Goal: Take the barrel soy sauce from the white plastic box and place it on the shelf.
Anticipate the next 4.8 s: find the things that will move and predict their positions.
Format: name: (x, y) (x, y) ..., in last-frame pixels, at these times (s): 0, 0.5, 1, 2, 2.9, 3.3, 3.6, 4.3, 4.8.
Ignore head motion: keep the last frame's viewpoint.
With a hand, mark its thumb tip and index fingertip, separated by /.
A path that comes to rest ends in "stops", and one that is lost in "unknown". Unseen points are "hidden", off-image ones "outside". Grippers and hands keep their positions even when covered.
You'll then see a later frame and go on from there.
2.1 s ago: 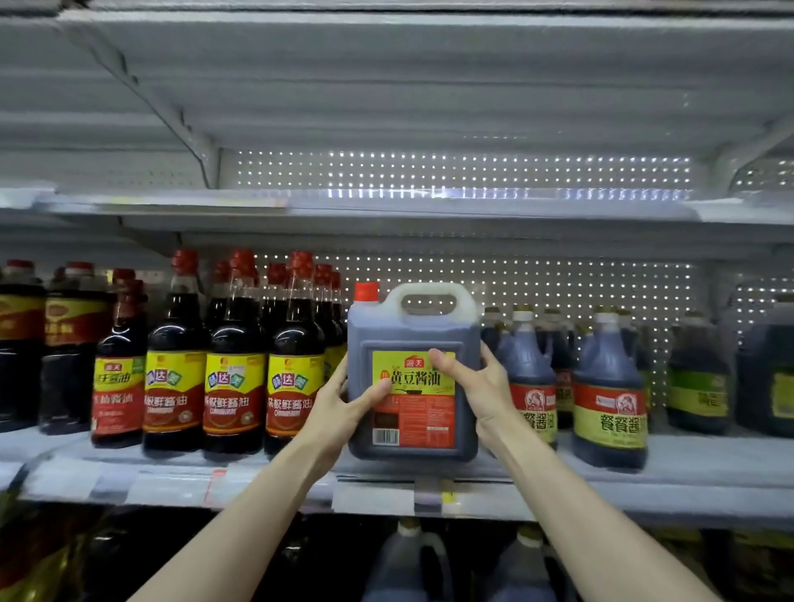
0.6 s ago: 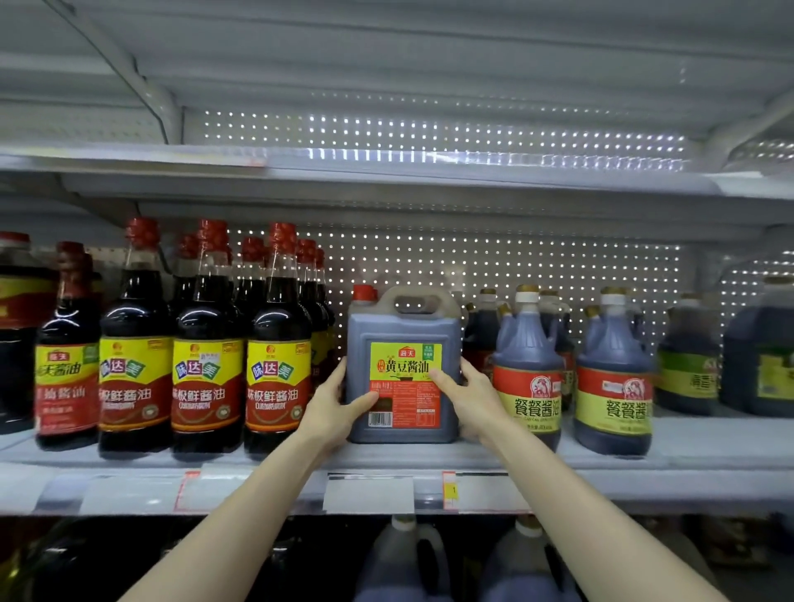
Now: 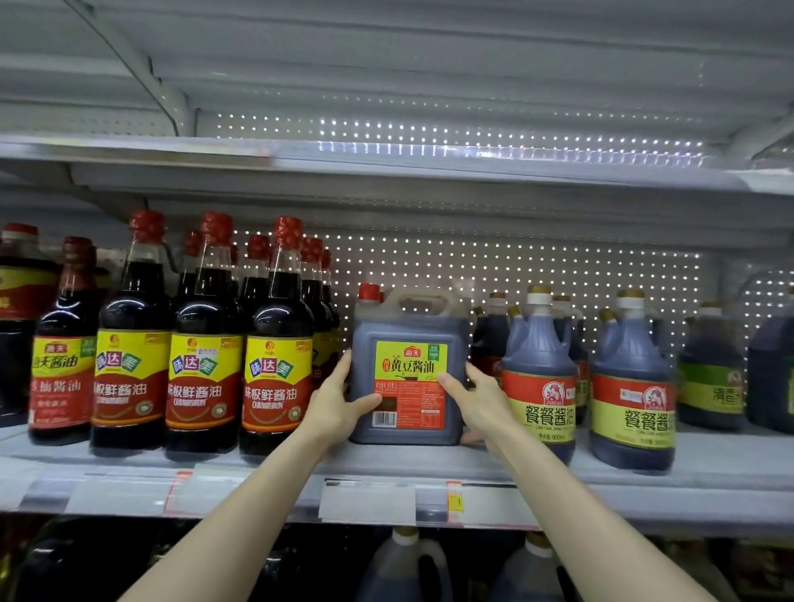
left hand: (377, 394)/(349, 344) (379, 388)/(352, 352) (376, 394)/(354, 363) (373, 396)/(349, 360) (422, 347)/(384, 306) (582, 384)/(517, 323) outside/(740, 373) outside outside
right hand: (438, 372)/(456, 357) (437, 368)/(454, 363) (438, 368)/(451, 371) (438, 369)/(448, 375) (494, 316)/(506, 305) (673, 359)/(655, 341) outside outside outside

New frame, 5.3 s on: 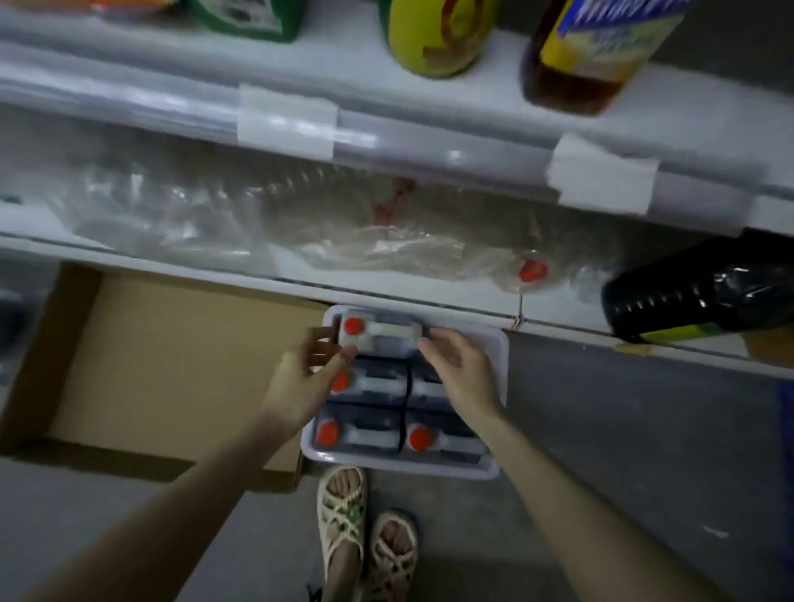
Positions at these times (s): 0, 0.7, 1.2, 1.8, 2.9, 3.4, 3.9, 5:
soy sauce jug with red cap: (380, 336) (365, 336) (356, 336) (285, 402) hidden hidden hidden hidden
left hand: (351, 342)/(343, 328) (331, 351)/(323, 345) (317, 356)/(309, 346) (276, 446)/(218, 248) unknown
right hand: (419, 343)/(422, 333) (371, 333)/(382, 327) (359, 332)/(378, 331) (276, 300)/(344, 297) unknown

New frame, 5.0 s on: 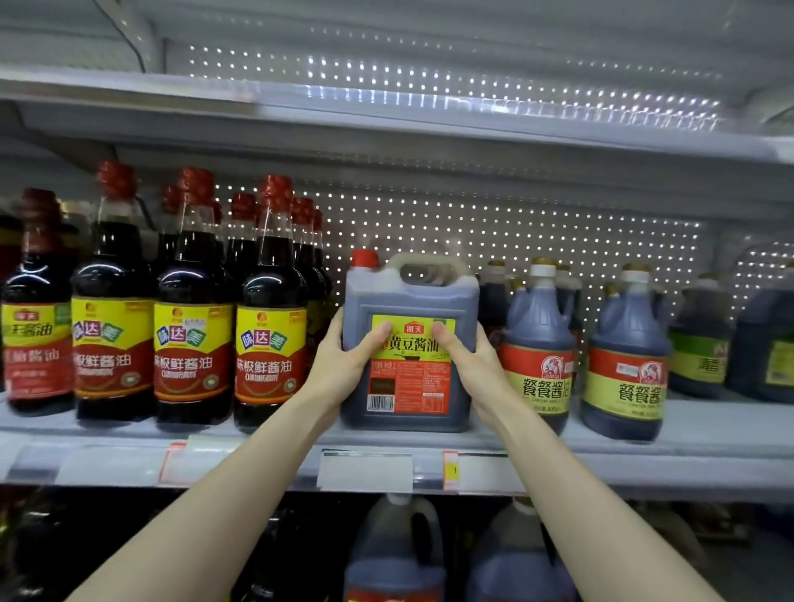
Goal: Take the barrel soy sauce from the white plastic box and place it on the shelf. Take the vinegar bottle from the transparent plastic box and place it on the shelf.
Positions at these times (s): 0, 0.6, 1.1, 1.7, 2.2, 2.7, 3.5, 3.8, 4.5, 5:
left hand: (390, 325)/(371, 302) (384, 347)/(364, 321) (382, 351)/(368, 332) (381, 353)/(369, 332) (382, 354)/(367, 331) (381, 353)/(365, 336) (174, 512)/(163, 417) outside outside outside
right hand: (430, 326)/(439, 309) (435, 338)/(434, 339) (434, 339)/(434, 340) (436, 340)/(436, 340) (436, 339)/(435, 339) (433, 335)/(438, 340) (302, 431)/(331, 381) (30, 524)/(118, 444) outside outside

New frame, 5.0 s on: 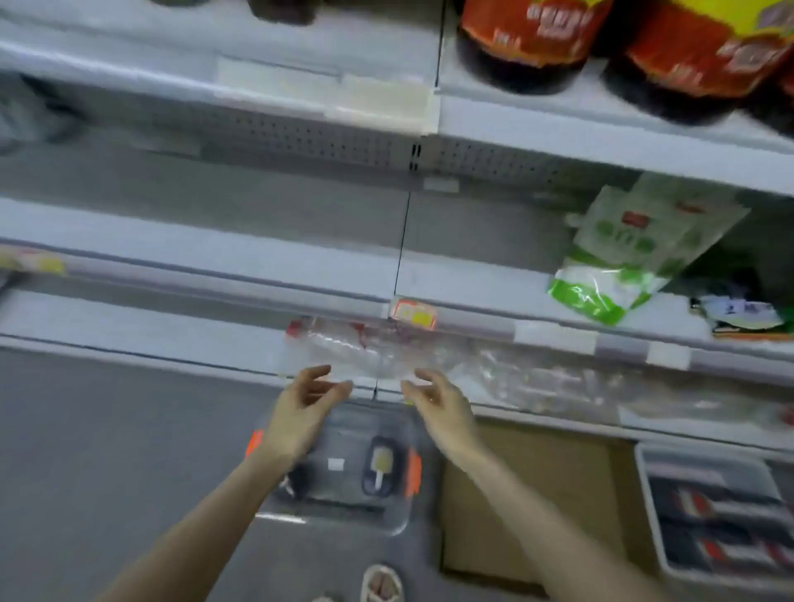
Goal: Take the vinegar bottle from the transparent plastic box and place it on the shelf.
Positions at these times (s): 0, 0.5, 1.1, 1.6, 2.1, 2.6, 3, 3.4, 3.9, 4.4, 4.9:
rice vinegar jug with gold cap: (382, 467) (382, 467) (371, 465) (360, 469) (392, 425) hidden hidden hidden hidden hidden hidden
left hand: (355, 385)/(338, 369) (331, 477)/(325, 476) (334, 480)/(326, 478) (338, 467)/(332, 465) (365, 456)/(354, 385) unknown
right hand: (400, 381)/(406, 372) (376, 467)/(378, 478) (372, 460)/(375, 476) (367, 453)/(364, 476) (398, 364)/(413, 424) unknown

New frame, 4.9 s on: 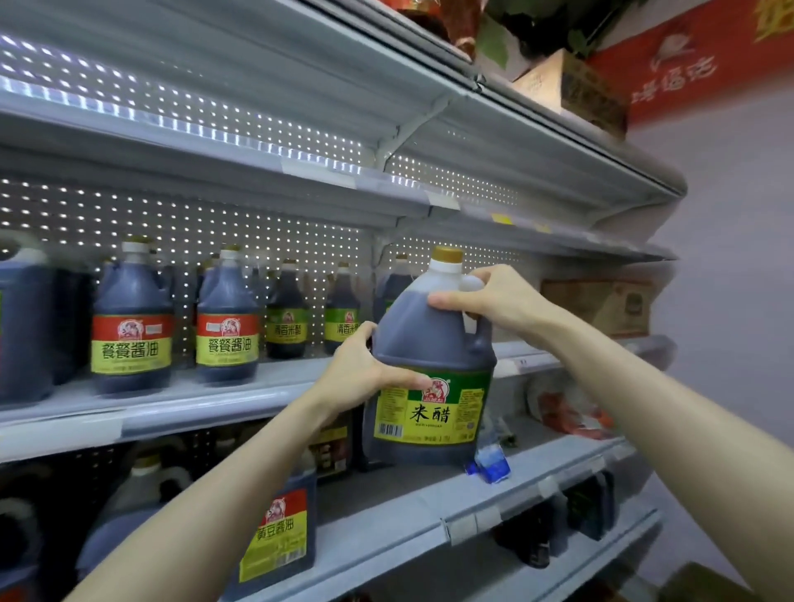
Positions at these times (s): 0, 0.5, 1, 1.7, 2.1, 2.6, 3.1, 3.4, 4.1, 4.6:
rice vinegar jug with gold cap: (431, 369) (500, 320) (467, 300) (442, 307) (435, 308) stops
left hand: (430, 386)/(396, 336) (502, 332)/(471, 305) (474, 311)/(437, 288) (451, 307)/(422, 294) (434, 310)/(418, 301) (431, 318)/(415, 314) stops
right hand: (425, 295)/(456, 305) (503, 280)/(505, 278) (471, 273)/(471, 266) (443, 267)/(443, 262) (447, 288)/(443, 283) (454, 308)/(430, 317) stops

